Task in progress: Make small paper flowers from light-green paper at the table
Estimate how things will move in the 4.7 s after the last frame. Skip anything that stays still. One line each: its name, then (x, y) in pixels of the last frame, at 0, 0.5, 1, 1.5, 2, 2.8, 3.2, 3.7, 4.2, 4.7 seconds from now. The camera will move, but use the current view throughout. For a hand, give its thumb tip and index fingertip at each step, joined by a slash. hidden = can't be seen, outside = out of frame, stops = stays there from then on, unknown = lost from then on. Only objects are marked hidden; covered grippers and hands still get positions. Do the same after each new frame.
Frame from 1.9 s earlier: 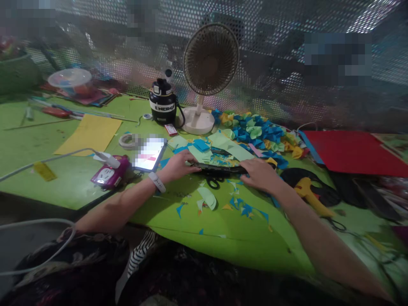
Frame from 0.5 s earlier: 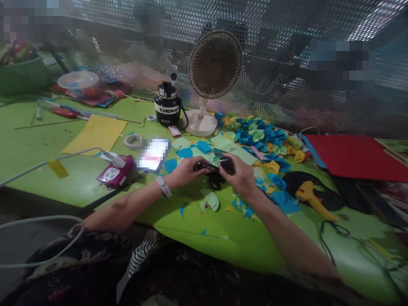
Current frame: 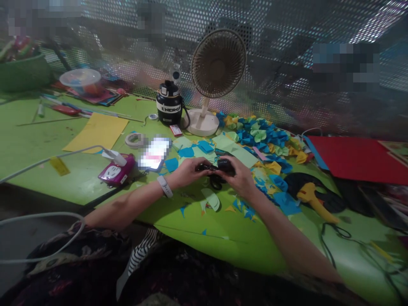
black stapler: (218, 167) (215, 168) (235, 170) (243, 178) (252, 183) (252, 183) (252, 183) (252, 183) (247, 179) (232, 199)
light-green paper flower: (212, 200) (212, 200) (212, 200) (213, 200) (212, 200) (222, 187) (222, 185) (222, 185) (218, 182) (206, 164)
left hand: (212, 171)/(211, 169) (210, 172)/(212, 165) (206, 167)/(204, 165) (207, 195)/(207, 189) (205, 194)/(205, 189) (219, 186)/(214, 187) (222, 187)/(216, 187) (218, 184)/(214, 184) (213, 183)/(208, 182) (204, 161)/(199, 161)
right hand: (216, 170)/(218, 159) (213, 174)/(212, 155) (232, 172)/(232, 157) (236, 178)/(237, 165) (213, 210)/(212, 203) (233, 196)/(226, 188) (223, 187)/(227, 194) (222, 189)/(228, 193) (235, 180)/(240, 173) (234, 201)/(230, 189)

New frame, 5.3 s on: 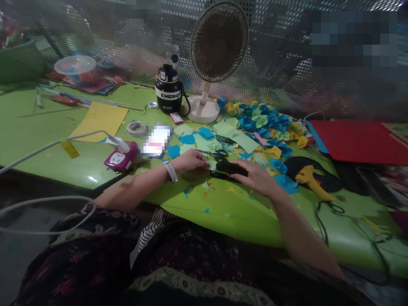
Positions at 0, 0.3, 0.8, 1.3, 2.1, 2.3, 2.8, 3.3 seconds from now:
light-green paper flower: (211, 163) (211, 171) (212, 172) hidden hidden hidden hidden hidden
right hand: (231, 174)/(227, 164) (230, 176)/(227, 165) (213, 147)/(211, 149) (207, 150)/(208, 157) stops

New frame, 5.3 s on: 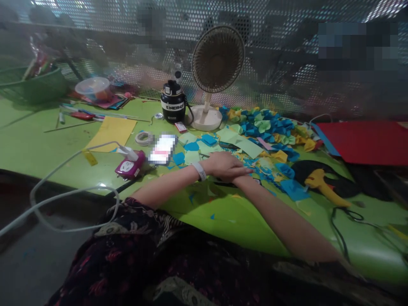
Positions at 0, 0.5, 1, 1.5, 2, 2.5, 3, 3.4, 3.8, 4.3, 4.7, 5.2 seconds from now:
black stapler: hidden (229, 182) (235, 183) (232, 175) (234, 177) (234, 165) (242, 156) stops
light-green paper flower: hidden hidden hidden hidden hidden (216, 174) (219, 162) (220, 162) (220, 163) stops

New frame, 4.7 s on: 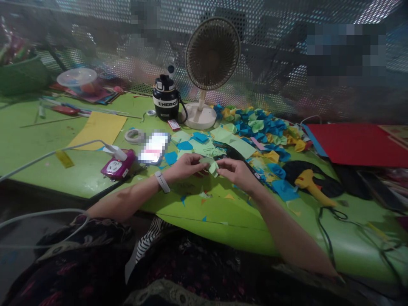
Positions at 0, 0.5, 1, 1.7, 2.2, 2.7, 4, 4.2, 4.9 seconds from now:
left hand: (210, 165)/(207, 168) (211, 165)/(207, 167) (210, 163)/(208, 165) (213, 170)/(211, 173) (212, 174)/(208, 175) (214, 176)/(211, 164) (204, 163)/(210, 158) (204, 164)/(210, 159) (207, 166)/(210, 158)
right hand: (215, 172)/(210, 168) (215, 171)/(211, 168) (215, 170)/(211, 168) (214, 173)/(207, 170) (213, 174)/(206, 172) (217, 162)/(215, 165) (214, 164)/(216, 164) (214, 165)/(216, 165) (217, 166)/(215, 159)

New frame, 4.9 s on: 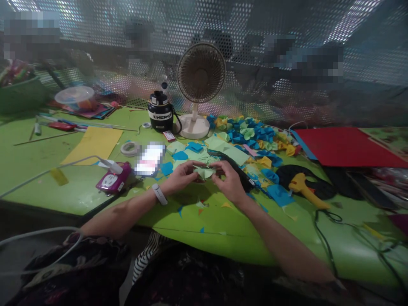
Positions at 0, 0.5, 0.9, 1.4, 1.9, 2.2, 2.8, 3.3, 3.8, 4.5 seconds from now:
left hand: (202, 175)/(205, 167) (200, 174)/(204, 169) (200, 173)/(204, 171) (202, 175)/(206, 173) (202, 172)/(205, 168) (201, 170)/(201, 170) (201, 173)/(202, 175) (198, 166)/(200, 161) (198, 166)/(201, 161) (198, 175)/(206, 167)
right hand: (212, 175)/(210, 168) (212, 173)/(208, 172) (212, 173)/(207, 173) (211, 174)/(205, 175) (210, 173)/(205, 171) (212, 172)/(208, 173) (210, 175)/(206, 175) (214, 170)/(211, 171) (213, 171)/(210, 172) (211, 173)/(208, 174)

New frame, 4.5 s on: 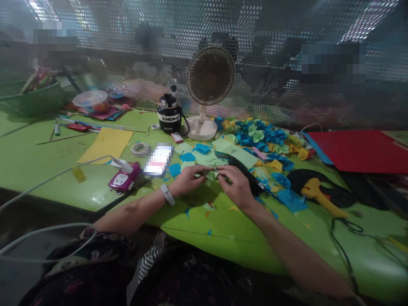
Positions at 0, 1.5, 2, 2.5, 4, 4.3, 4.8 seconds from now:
left hand: (205, 177)/(214, 169) (208, 175)/(213, 172) (203, 176)/(213, 174) (202, 176)/(208, 176) (206, 178)/(215, 166) (207, 176)/(211, 173) (205, 171)/(207, 169)

